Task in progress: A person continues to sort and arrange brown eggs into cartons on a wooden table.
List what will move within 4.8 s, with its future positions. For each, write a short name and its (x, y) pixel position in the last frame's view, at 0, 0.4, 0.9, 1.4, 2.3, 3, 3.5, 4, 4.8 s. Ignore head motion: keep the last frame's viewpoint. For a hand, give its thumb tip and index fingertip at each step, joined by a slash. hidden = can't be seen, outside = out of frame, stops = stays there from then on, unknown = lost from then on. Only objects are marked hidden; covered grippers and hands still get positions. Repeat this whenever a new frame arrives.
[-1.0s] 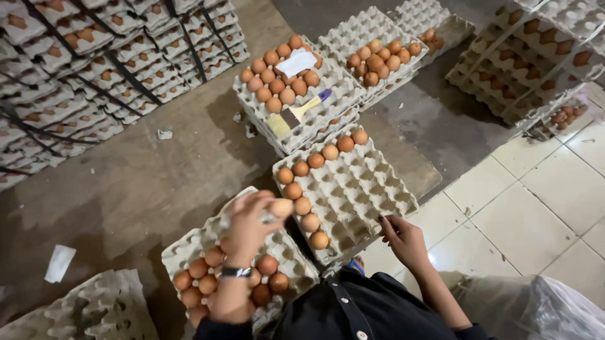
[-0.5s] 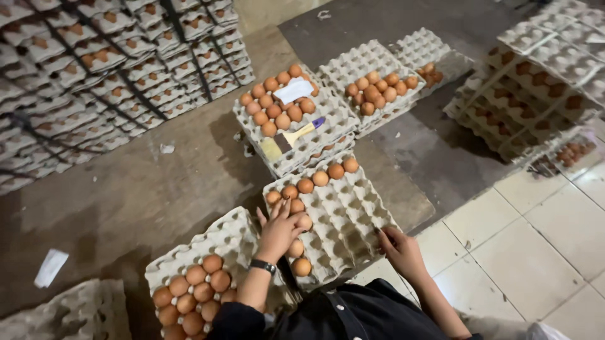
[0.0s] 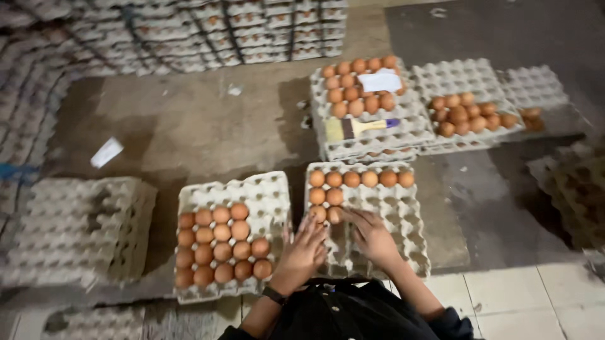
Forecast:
brown egg: (260, 247) (260, 247) (260, 247) (258, 244) (327, 235) (340, 235) stops
dark brown egg: (262, 268) (262, 268) (262, 268) (262, 268) hidden (338, 255) stops
brown egg: (242, 249) (242, 249) (242, 249) (242, 249) (231, 251) (246, 251) (248, 251) (351, 253) (358, 234)
brown egg: (243, 270) (243, 270) (243, 270) (243, 270) hidden hidden hidden hidden (360, 254)
left hand: (327, 249)/(328, 227) (262, 265)/(248, 243) (267, 282)/(259, 263) (244, 283)/(237, 264) (232, 257)/(234, 237) (241, 259)/(245, 243) (249, 259)/(244, 240) (347, 263)/(351, 244) (357, 245)/(356, 227)
right hand: (355, 230)/(344, 212) (329, 213)/(337, 190) (316, 208)/(325, 186) (258, 255)/(251, 236) (315, 243)/(330, 227) (332, 252)/(341, 253) (343, 216)/(342, 208) (389, 253)/(387, 246) (410, 249)/(403, 242)

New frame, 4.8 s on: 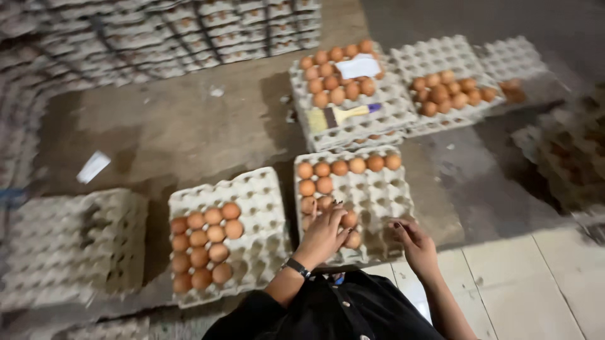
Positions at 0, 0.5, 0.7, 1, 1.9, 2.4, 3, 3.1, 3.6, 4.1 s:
brown egg: (231, 211) (231, 211) (231, 211) (231, 213) (339, 184) stops
brown egg: (233, 229) (233, 229) (233, 229) (235, 232) (343, 201) (336, 203) (327, 206) stops
brown egg: (213, 215) (213, 215) (213, 215) (213, 215) (213, 215) (213, 215) (211, 217) (212, 217) (216, 233) (208, 230)
left hand: (349, 230)/(345, 213) (220, 270)/(193, 258) (221, 273)/(192, 262) (220, 275)/(193, 261) (222, 276)/(192, 263) (210, 282)/(189, 264) (205, 297)/(209, 288) (205, 292)/(206, 282) (206, 287)/(204, 279) (208, 285)/(187, 270)
right hand: (400, 227)/(393, 222) (275, 245)/(267, 231) (243, 242)/(227, 221) (243, 239)/(231, 223) (342, 204)/(340, 189) (349, 206)/(342, 196) (208, 226)/(213, 204) (207, 225)/(217, 210) (208, 228)/(206, 230) (206, 237)/(218, 237)

